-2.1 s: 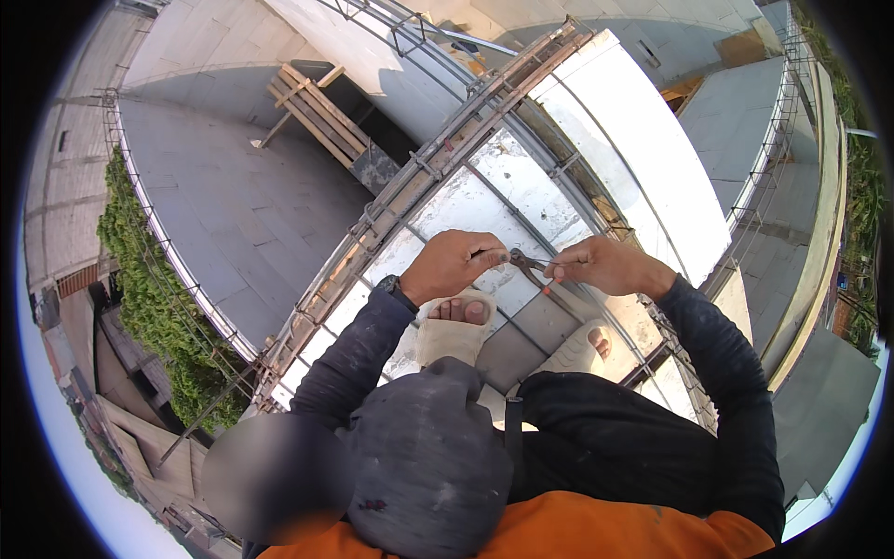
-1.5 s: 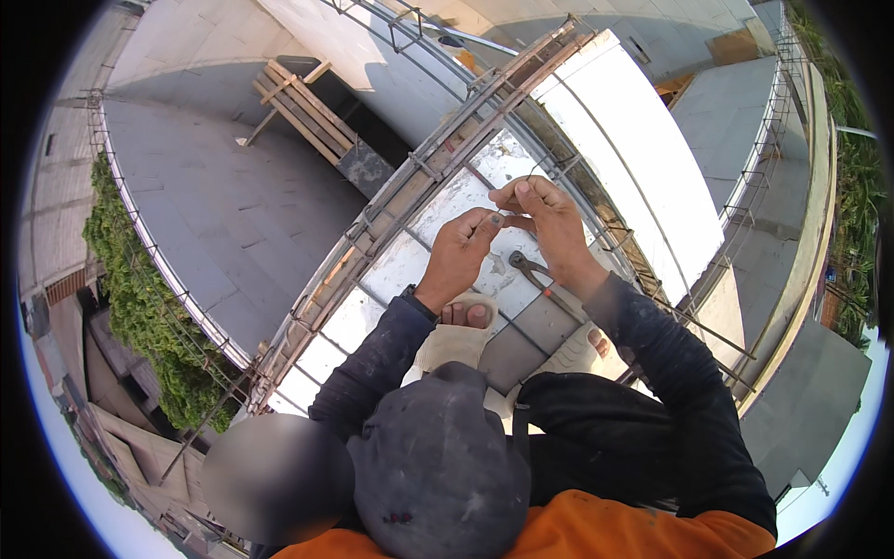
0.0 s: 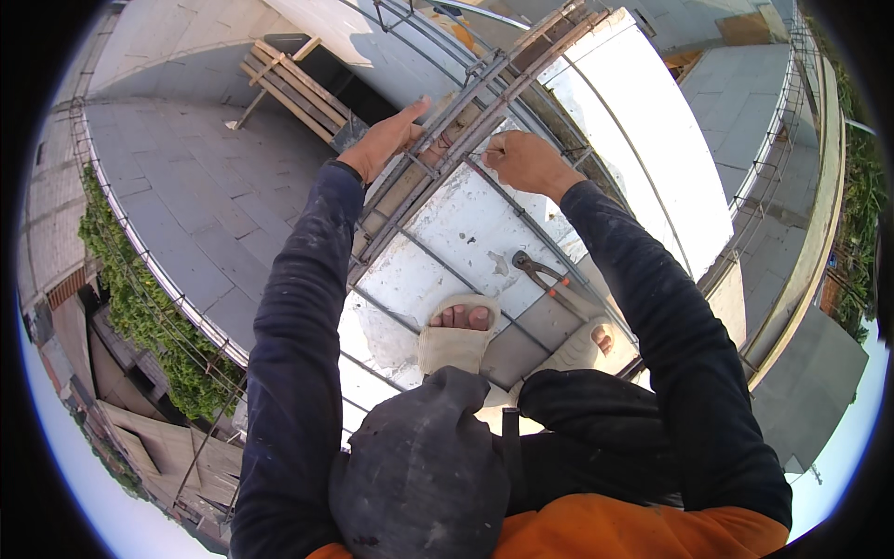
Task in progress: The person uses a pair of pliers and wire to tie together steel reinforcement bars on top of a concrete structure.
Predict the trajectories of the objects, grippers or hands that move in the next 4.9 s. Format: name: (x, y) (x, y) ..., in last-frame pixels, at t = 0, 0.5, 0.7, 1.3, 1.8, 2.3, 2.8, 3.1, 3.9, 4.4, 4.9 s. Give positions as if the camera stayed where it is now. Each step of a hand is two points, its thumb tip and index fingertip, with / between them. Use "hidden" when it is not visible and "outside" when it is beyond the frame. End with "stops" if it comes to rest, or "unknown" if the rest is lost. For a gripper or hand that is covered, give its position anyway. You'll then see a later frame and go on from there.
steel pliers with orange handle bands: (550, 282) (550, 282) (550, 282) (550, 282) (550, 282) (550, 282) (550, 282) (548, 281) (542, 278) (537, 265) (533, 139)
short piece of tie wire: (483, 151) (473, 147) (476, 148) (470, 147) (458, 158) (455, 156) (448, 140) (448, 141) hidden hidden hidden
left hand: (429, 102)/(442, 146) (434, 157)/(428, 151) (436, 147)/(426, 132) (430, 150)/(442, 142) (443, 150)/(448, 138) (458, 161)/(452, 128) (445, 151)/(439, 123) (443, 132)/(442, 111) (445, 153)/(452, 142) (416, 113)/(415, 108) (460, 113)/(463, 136)
right hand: (489, 156)/(490, 157) (483, 152)/(485, 152) (489, 152)/(489, 151) (480, 148)/(483, 148) (473, 168)/(463, 173) (460, 162)/(460, 176) (458, 144)/(459, 144) (459, 158)/(460, 154) (545, 296)/(551, 270) (539, 285)/(535, 263) (568, 158)/(531, 123)

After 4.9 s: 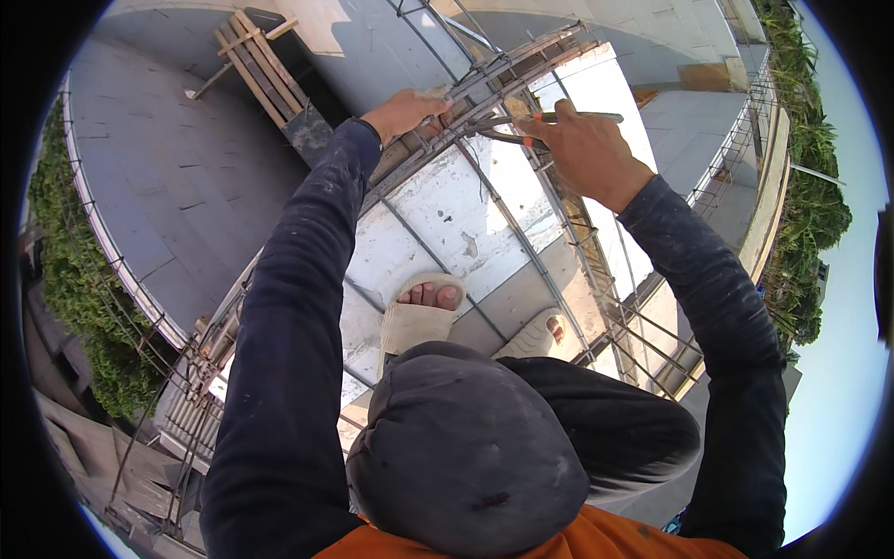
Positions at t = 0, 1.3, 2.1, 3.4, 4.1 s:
steel pliers with orange handle bands: (528, 129) (538, 89) (510, 126) hidden (484, 110)
left hand: (451, 101)/(446, 125) (452, 97)/(448, 119) (446, 100)/(433, 71) (489, 140)/(480, 103) (486, 126)/(481, 100)
right hand: (552, 150)/(524, 117) (514, 131)/(514, 114) (518, 139)/(529, 129) (499, 122)/(491, 108) (510, 107)/(511, 86)

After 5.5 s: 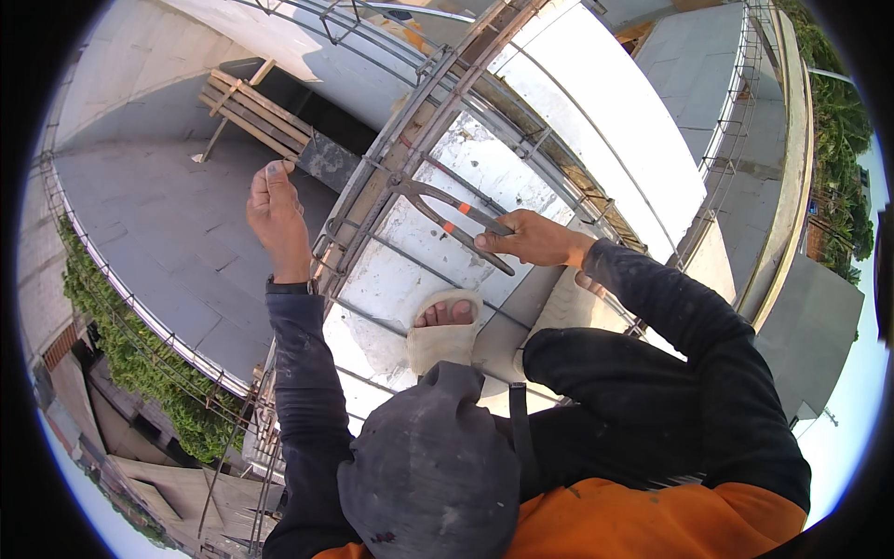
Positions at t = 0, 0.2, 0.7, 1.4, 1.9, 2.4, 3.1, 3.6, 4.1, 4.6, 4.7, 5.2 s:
steel pliers with orange handle bands: (453, 218) (439, 221) (477, 249) stops
short piece of tie wire: (291, 162) (237, 140) (435, 201) (474, 109) (438, 107) (420, 112) (406, 109) (401, 106) (404, 116) (396, 110) stops
left hand: (272, 170)/(285, 168) (227, 143)/(239, 143) (417, 203)/(428, 206) (372, 104)/(381, 116) (393, 109)/(408, 122) (389, 105)/(396, 100) (390, 109)/(392, 104) (396, 110)/(398, 110) (402, 118)/(398, 107) (409, 121)/(387, 101) (406, 120)/(388, 100) (399, 102)/(389, 90)
right hand: (481, 246)/(484, 243) (479, 247)/(468, 242) (453, 212)/(459, 208) (490, 114)/(494, 131) (451, 107)/(455, 125) (440, 122)/(454, 127) (435, 119)/(442, 116) (405, 99)/(409, 91) (414, 124)/(424, 120) (394, 102)/(414, 107) (396, 102)/(409, 108) (408, 120)/(433, 115)

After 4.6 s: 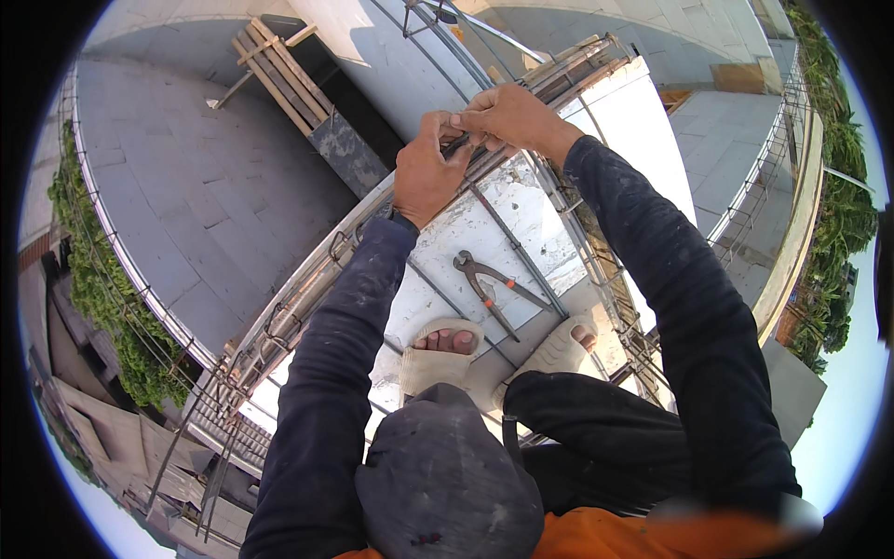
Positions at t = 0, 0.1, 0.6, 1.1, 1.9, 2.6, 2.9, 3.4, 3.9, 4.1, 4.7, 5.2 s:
steel pliers with orange handle bands: (496, 288) (496, 288) (496, 288) (496, 288) (496, 288) (484, 284) (544, 189) (512, 121) (541, 134) (536, 138) (535, 129) (556, 105)
left hand: (466, 146)/(451, 118) (464, 143)/(453, 117) (462, 123)/(454, 106) (458, 130)/(464, 138) (463, 131)/(470, 136) (457, 147)/(464, 129) (458, 144)/(468, 128) (459, 146)/(466, 134) (520, 155)/(501, 99) (532, 137)/(515, 108) (539, 138)/(530, 108) (552, 121)/(547, 98)
right hand: (459, 122)/(474, 132) (461, 123)/(469, 132) (463, 142)/(486, 144) (473, 126)/(469, 150) (466, 135)/(480, 148) (490, 301)/(494, 277) (560, 209)/(532, 165) (537, 118)/(528, 111) (532, 129)/(551, 135) (562, 131)/(546, 111) (551, 126)/(565, 108) (602, 92)/(572, 74)

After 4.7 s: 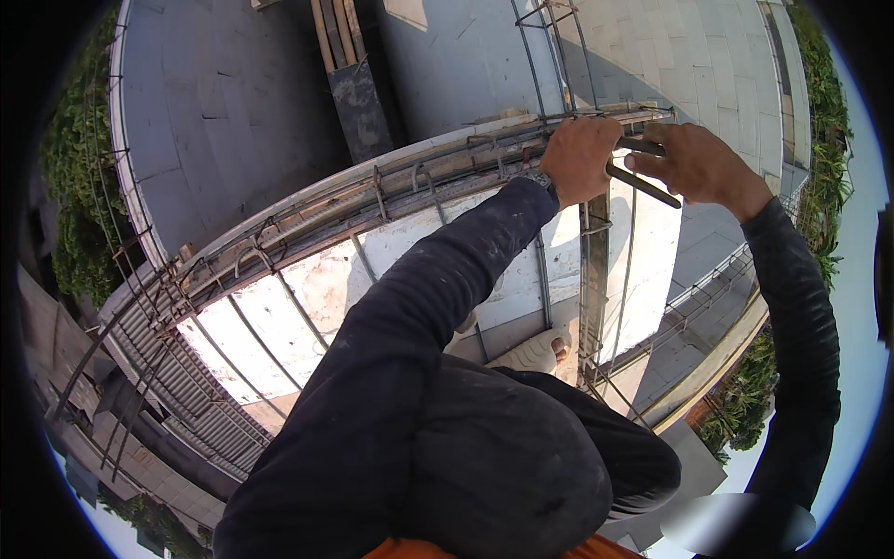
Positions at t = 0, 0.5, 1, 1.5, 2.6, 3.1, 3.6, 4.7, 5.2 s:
steel pliers with orange handle bands: (623, 159) (634, 148) (633, 173) (627, 222) (632, 186) (637, 170) (630, 169) (558, 41) (617, 135)
left hand: (605, 166)/(612, 140) (617, 157)/(622, 138) (615, 181)/(620, 162) (617, 206)/(633, 182) (609, 196)/(626, 172) (611, 180)/(625, 159) (610, 177)/(624, 150) (541, 23)/outside (476, 91)/(478, 78)
right hand: (640, 163)/(649, 155) (669, 156)/(654, 131) (650, 192)/(644, 178) (621, 210)/(626, 232) (625, 218)/(652, 179) (630, 189)/(656, 166) (641, 188)/(655, 161) (576, 52)/(568, 74) (649, 204)/(607, 176)

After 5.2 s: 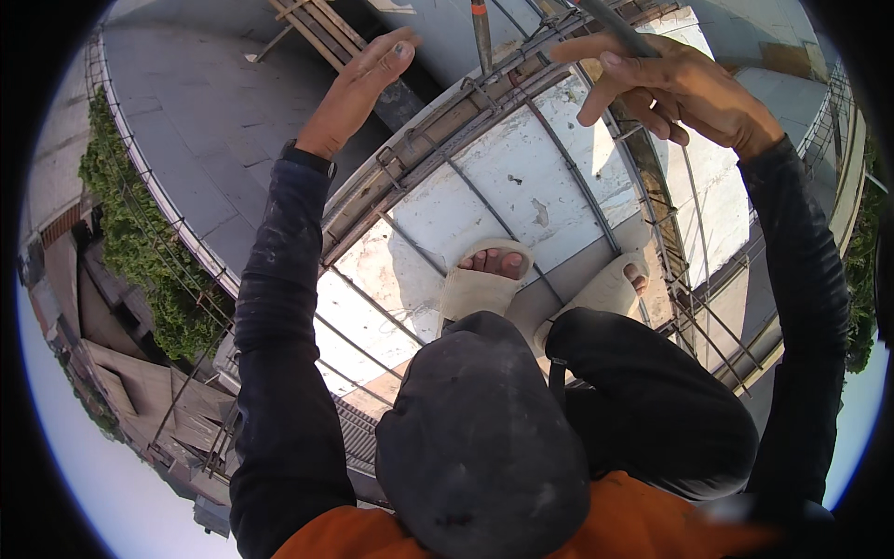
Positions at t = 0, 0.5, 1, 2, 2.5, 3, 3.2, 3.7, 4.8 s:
steel pliers with orange handle bands: (538, 11) (656, 165) (567, 251) stops
bundle of tie wires: hidden hidden hidden (647, 441) (647, 441) (634, 430) (635, 430) (640, 454) (697, 470)
hand saw: hidden hidden hidden (627, 423) (627, 423) (627, 423) (627, 423) (623, 448) (639, 424)
left hand: (397, 49)/(417, 36) (484, 72)/(468, 55) (484, 85)/(478, 93) (447, 52)/(433, 56) (432, 67)/(421, 49) (439, 68)/(406, 54) (434, 73)/(408, 60) (419, 73)/(400, 61) (400, 72)/(393, 33)
right hand: (605, 61)/(569, 60) (663, 210)/(658, 176) (593, 281)/(591, 240) (716, 472)/(710, 462) (628, 444)/(629, 446) (594, 430)/(593, 438) (596, 427)/(596, 436) (612, 448)/(609, 451) (674, 476)/(673, 475)

